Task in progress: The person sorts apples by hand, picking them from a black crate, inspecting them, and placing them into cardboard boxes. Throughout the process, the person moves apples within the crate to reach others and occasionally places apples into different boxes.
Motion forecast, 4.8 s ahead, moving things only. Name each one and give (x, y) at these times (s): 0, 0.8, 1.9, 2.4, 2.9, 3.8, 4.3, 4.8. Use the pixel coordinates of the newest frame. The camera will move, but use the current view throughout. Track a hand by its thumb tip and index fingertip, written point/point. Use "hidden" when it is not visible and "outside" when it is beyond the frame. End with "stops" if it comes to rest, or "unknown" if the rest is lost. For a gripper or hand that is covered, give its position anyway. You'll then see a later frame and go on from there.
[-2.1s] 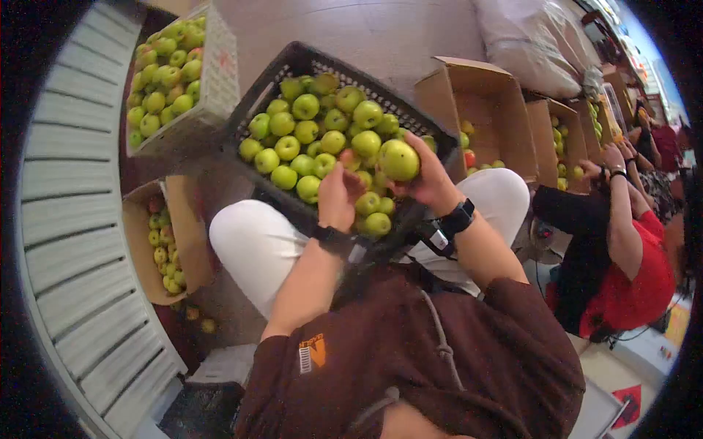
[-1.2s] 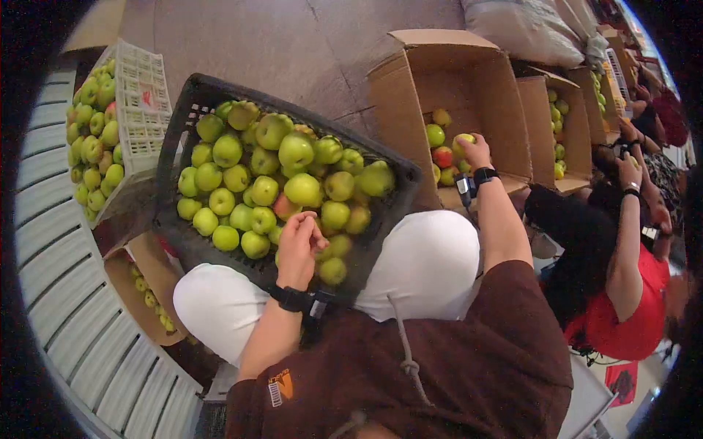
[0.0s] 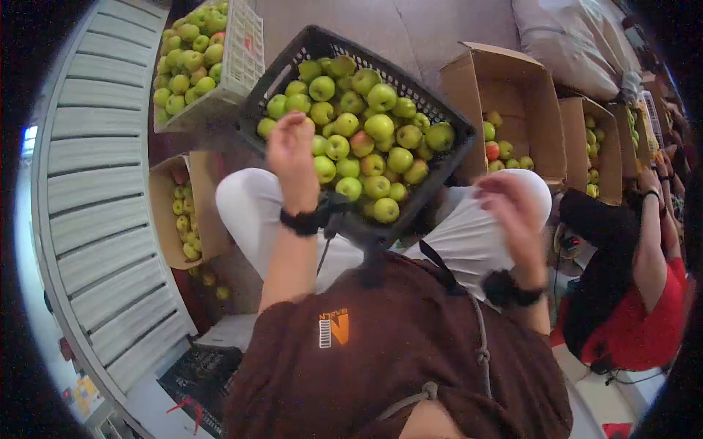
right hand: (491, 197)/(490, 178) (631, 188)/(643, 139) (660, 271)/(678, 242) (660, 276)/(678, 248) (659, 281)/(678, 251) (669, 255)/(685, 224) (586, 242)/(628, 110) (367, 200)/(365, 173)

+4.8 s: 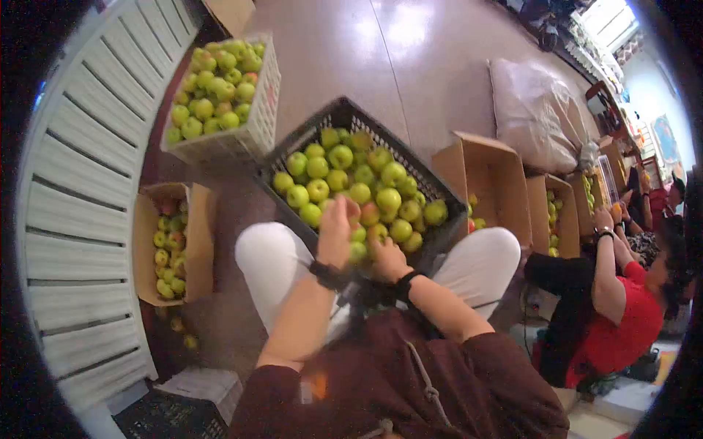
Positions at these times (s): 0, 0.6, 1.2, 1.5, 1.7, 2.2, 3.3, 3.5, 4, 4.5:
yellow-green apple: (377, 234) (376, 231) (531, 177) (508, 204) (492, 213) (476, 213) (483, 201) stops
yellow-green apple: (387, 272) (387, 272) (387, 272) (387, 272) (387, 272) (387, 272) (373, 268) (376, 268) (373, 224) (430, 191)
left hand: (341, 200)/(352, 207) (366, 213)/(383, 215) (386, 199)/(399, 208) (391, 195)/(399, 205) (392, 190)/(400, 201) (388, 191)/(395, 201) (363, 199)/(368, 207) (364, 202)/(367, 211) (359, 209)/(374, 210) (365, 202)/(374, 201)
right hand: (374, 262)/(374, 238) (403, 208)/(399, 211) (550, 176)/(538, 171) (513, 195)/(515, 197) (490, 206)/(497, 205) (479, 214)/(483, 205) (381, 273)/(379, 261) (380, 273)/(381, 263) (392, 207)/(388, 207) (450, 189)/(438, 183)

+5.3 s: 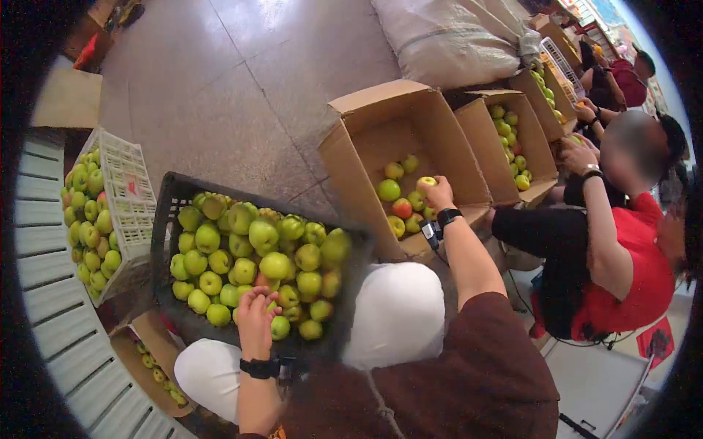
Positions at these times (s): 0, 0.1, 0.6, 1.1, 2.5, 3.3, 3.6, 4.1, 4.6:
left hand: (260, 296)/(261, 290) (260, 292)/(262, 286) (257, 290)/(260, 284) (143, 419)/(137, 401) unknown
right hand: (419, 184)/(432, 179) (414, 183)/(429, 174) (416, 171)/(422, 161) unknown

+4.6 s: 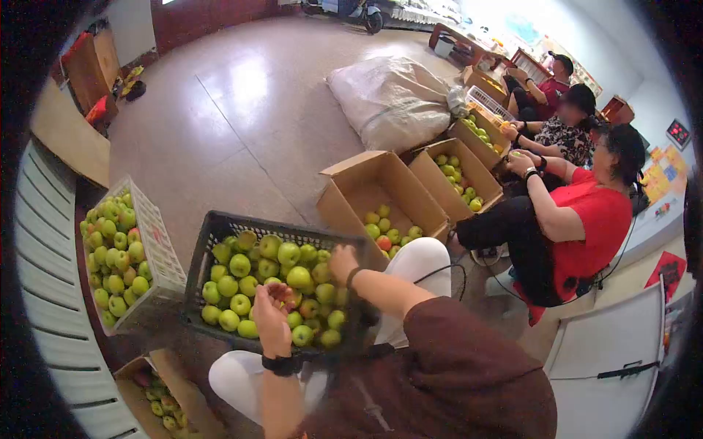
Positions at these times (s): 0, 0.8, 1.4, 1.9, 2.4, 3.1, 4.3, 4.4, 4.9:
large green apple: (338, 261) (312, 282) (444, 209) (422, 216) (399, 225) stops
yellow-green apple: hidden hidden hidden hidden hidden hidden (285, 290) (285, 288) (304, 277)
left hand: (259, 288)/(278, 289) (294, 285)/(308, 275) (281, 272)/(298, 270) (280, 262)/(294, 259) (279, 259)/(289, 258) (254, 286)/(254, 285) (286, 297)/(273, 283) (287, 298)/(271, 287) (290, 282)/(304, 286)
right hand: (338, 270)/(339, 264) (323, 307)/(313, 266) (454, 207)/(440, 201) (429, 209)/(420, 212) (399, 221)/(406, 218) (394, 171)/(384, 173) (296, 274)/(294, 287) (297, 274)/(295, 283) (310, 282)/(307, 267)

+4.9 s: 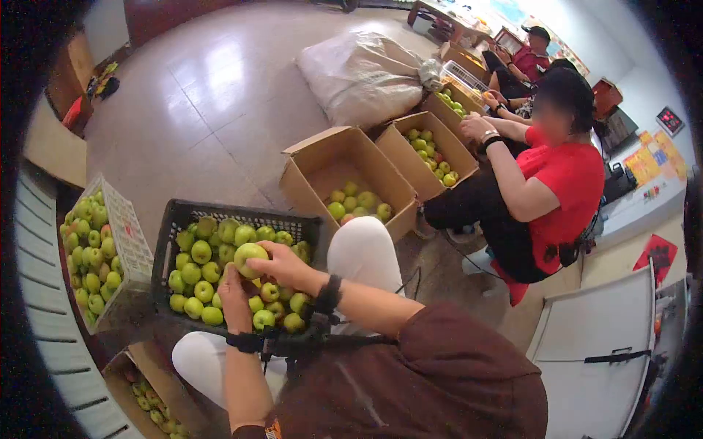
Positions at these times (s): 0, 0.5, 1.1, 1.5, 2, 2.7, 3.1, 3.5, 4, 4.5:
yellow-green apple: (250, 259) (390, 164) (329, 199) (320, 202) stops
bright green apple: (264, 320) (264, 320) (264, 320) (264, 320) (264, 320) (259, 320) (258, 320) (220, 301) (225, 276) (330, 174)
left hand: (231, 264)/(248, 269) (233, 256)/(245, 258) (238, 242)/(249, 245) (235, 244)/(245, 247) (223, 252)/(229, 253) (177, 300)/(184, 295) (192, 299)/(200, 295) (211, 309)/(213, 295) (203, 281)/(215, 270) (207, 262)/(228, 257)
right hand: (250, 264)/(251, 249) (402, 159)/(393, 160) (324, 195)/(331, 197) (317, 203)/(322, 195) (339, 189)/(338, 187) (260, 326)/(249, 322) (263, 329)/(252, 320) (218, 279)/(225, 294) (229, 289)/(235, 265) (338, 164)/(328, 166)

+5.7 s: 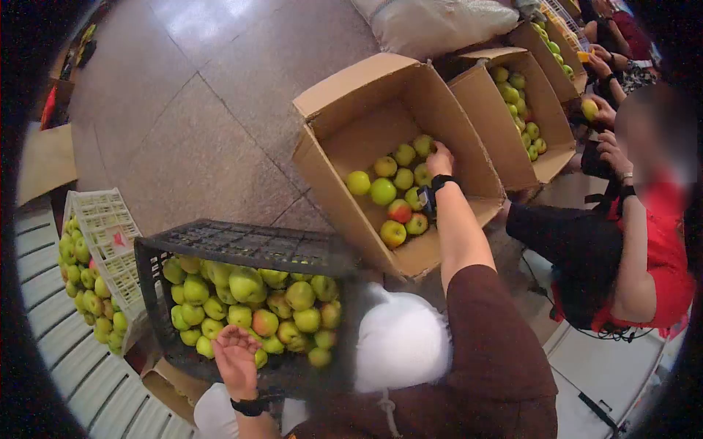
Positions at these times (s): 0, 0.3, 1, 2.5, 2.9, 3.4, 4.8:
pale green apple: hidden hidden hidden (247, 418) outside (408, 216) hidden
left hand: (210, 340)/(231, 329) (214, 346)/(229, 336) (210, 379)/(217, 366) (232, 419)/(240, 407) (224, 409)/(255, 390) (221, 360)/(250, 346) (222, 379)/(229, 369)
right hand: (429, 153)/(434, 141) (441, 167)/(442, 158) (278, 365)/(274, 350) (257, 425)/(238, 409) outside (403, 214)/(408, 209) (300, 343)/(290, 330)

